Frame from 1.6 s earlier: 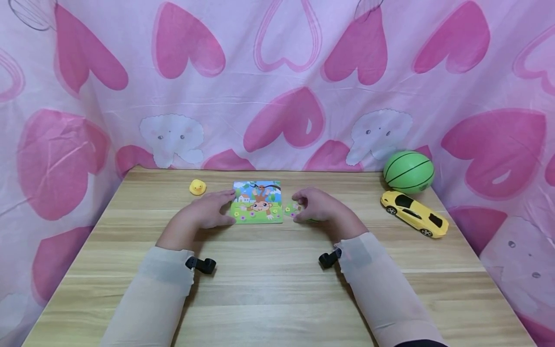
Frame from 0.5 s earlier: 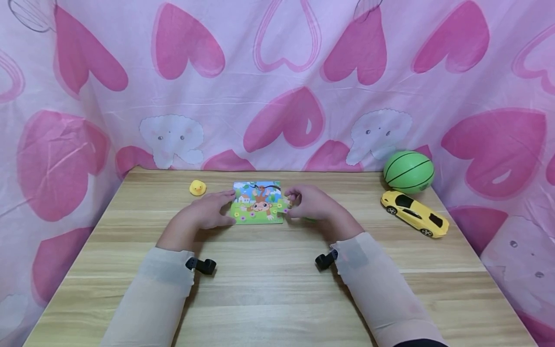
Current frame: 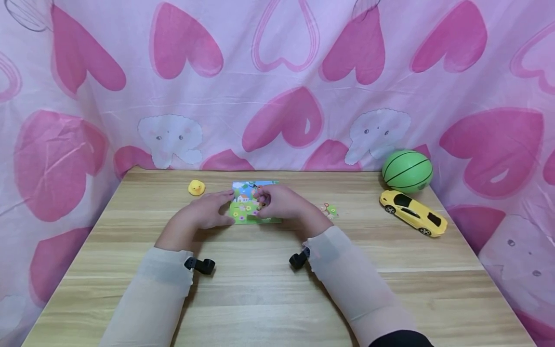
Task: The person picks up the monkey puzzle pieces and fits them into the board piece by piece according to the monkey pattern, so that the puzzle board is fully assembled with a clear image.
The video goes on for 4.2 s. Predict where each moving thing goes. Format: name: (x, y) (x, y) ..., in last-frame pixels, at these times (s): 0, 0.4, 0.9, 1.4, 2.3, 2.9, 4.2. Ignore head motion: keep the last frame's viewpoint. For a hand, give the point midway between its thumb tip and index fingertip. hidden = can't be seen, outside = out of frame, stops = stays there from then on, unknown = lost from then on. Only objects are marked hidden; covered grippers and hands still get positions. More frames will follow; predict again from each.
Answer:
green flower puzzle piece: (251, 206) (239, 208) (240, 212) stops
right hand: (255, 209) (241, 210) (241, 213) (239, 214) (259, 200) (301, 199) (309, 214)

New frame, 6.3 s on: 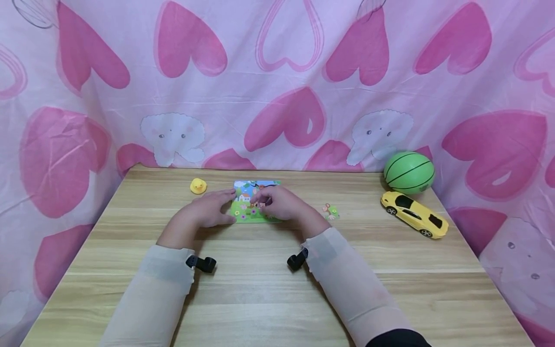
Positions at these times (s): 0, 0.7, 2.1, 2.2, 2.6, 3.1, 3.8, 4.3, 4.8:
green and orange puzzle piece: (331, 211) (331, 211) (331, 211) (331, 211) (331, 211) (331, 211) (332, 212) (332, 211) (307, 206)
right hand: (254, 208) (255, 212) (276, 197) (285, 197) (318, 201) (332, 209) (332, 215) (334, 212) (310, 203)

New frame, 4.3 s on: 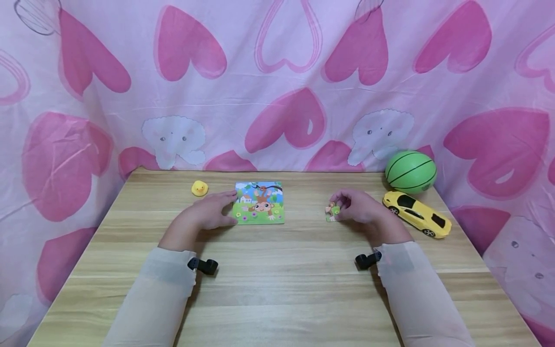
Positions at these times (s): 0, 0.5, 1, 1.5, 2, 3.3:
green and orange puzzle piece: (333, 211) (308, 207) (282, 205) (274, 208) (275, 211) (276, 214)
right hand: (335, 212) (311, 204) (283, 200) (273, 202) (274, 208) (275, 212)

